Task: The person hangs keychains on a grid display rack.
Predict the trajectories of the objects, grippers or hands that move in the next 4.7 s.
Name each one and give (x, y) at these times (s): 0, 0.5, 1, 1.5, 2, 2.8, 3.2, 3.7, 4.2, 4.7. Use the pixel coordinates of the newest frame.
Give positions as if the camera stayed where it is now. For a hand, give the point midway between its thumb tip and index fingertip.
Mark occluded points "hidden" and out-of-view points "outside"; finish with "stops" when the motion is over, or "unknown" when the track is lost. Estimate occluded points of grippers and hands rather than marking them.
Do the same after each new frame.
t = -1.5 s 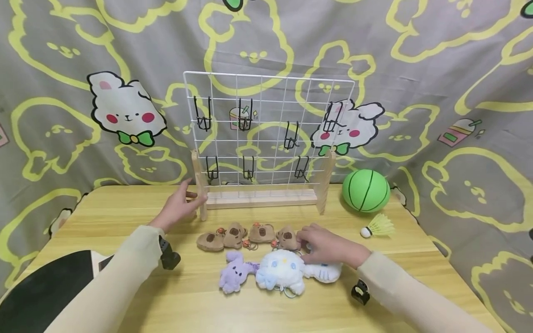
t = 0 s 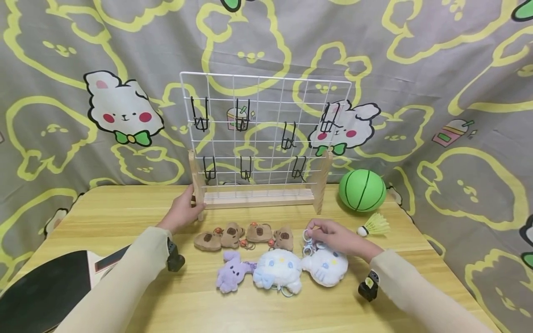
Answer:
white cat plush keychain: (326, 265) (318, 260) (279, 221) (219, 177) (194, 164) (200, 160) (203, 156) stops
right hand: (308, 239) (306, 226) (277, 183) (224, 136) (199, 123) (204, 135) (222, 150) (261, 212) (289, 292) (301, 277)

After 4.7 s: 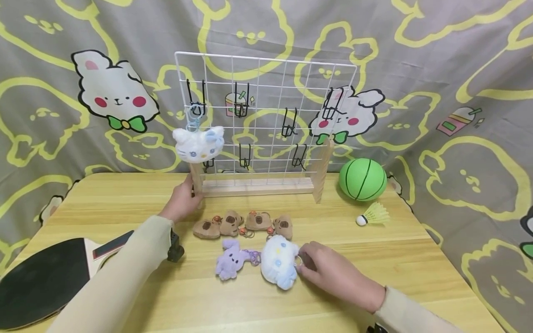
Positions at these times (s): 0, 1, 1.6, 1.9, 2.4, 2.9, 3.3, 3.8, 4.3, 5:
white cat plush keychain: (279, 261) (278, 261) (281, 259) (285, 254) (287, 242) (270, 197) (244, 162) (239, 155) (242, 150) (243, 148)
right hand: (300, 267) (301, 261) (305, 240) (307, 228) (300, 207) (277, 154) (255, 116) (247, 110) (248, 118) (269, 143)

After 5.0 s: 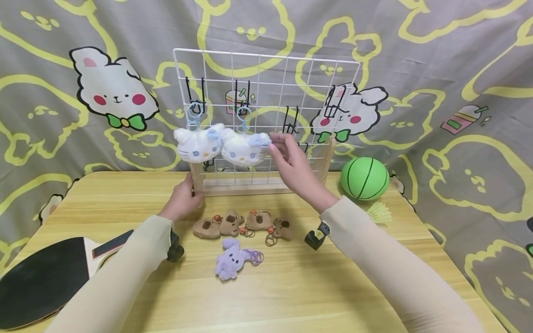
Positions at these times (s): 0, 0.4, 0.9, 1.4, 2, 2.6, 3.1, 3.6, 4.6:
purple bunny plush keychain: (231, 260) (231, 260) (231, 260) (232, 260) (247, 260) (277, 248) (298, 189) (295, 166) (285, 157)
right hand: (270, 142) (262, 204) (253, 260) (259, 260) (261, 247) (272, 221) (300, 156) (301, 131) (299, 133)

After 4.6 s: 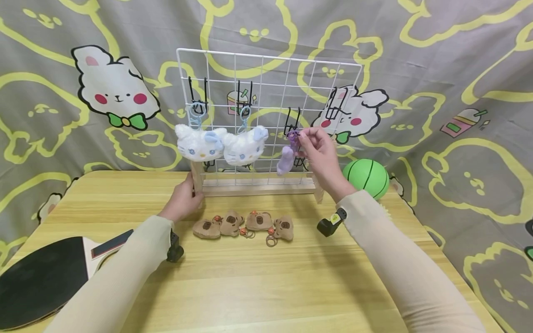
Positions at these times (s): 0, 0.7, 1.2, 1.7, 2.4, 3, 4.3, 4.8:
brown capybara plush keychain: (284, 228) (284, 228) (284, 228) (283, 234) (288, 234) (300, 232) (347, 141) (340, 149)
right hand: (301, 134) (299, 175) (270, 236) (273, 243) (277, 242) (286, 221) (354, 115) (351, 126)

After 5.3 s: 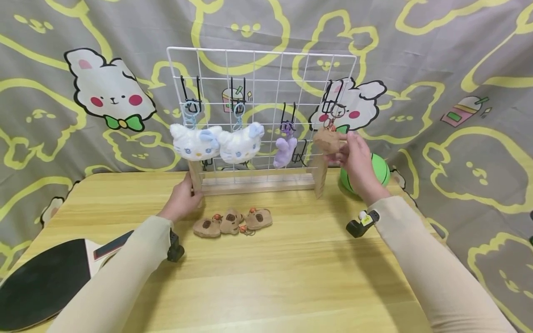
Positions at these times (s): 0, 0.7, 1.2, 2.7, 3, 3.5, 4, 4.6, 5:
brown capybara plush keychain: (258, 219) (258, 219) (252, 220) (263, 216) (246, 215) (222, 206) (209, 199) (209, 194) (207, 187)
right hand: (346, 134) (279, 210) (264, 215) (260, 186) (244, 183) (223, 175) (211, 169) stops

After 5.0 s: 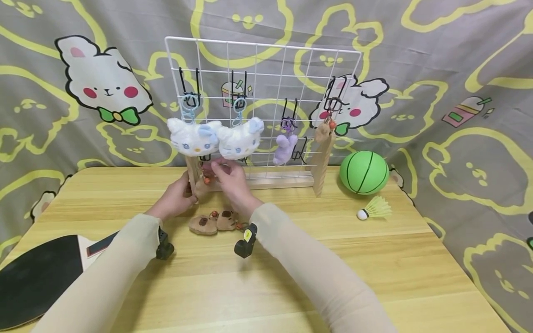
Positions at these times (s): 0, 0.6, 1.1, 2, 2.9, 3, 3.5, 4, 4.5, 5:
brown capybara plush keychain: (227, 220) (227, 220) (227, 220) (234, 223) (234, 223) (234, 222) (245, 214) (245, 207) (240, 193) (243, 189)
right hand: (209, 164) (217, 200) (226, 215) (245, 226) (253, 222) (253, 219) (256, 196) (253, 182) (248, 167) (247, 169)

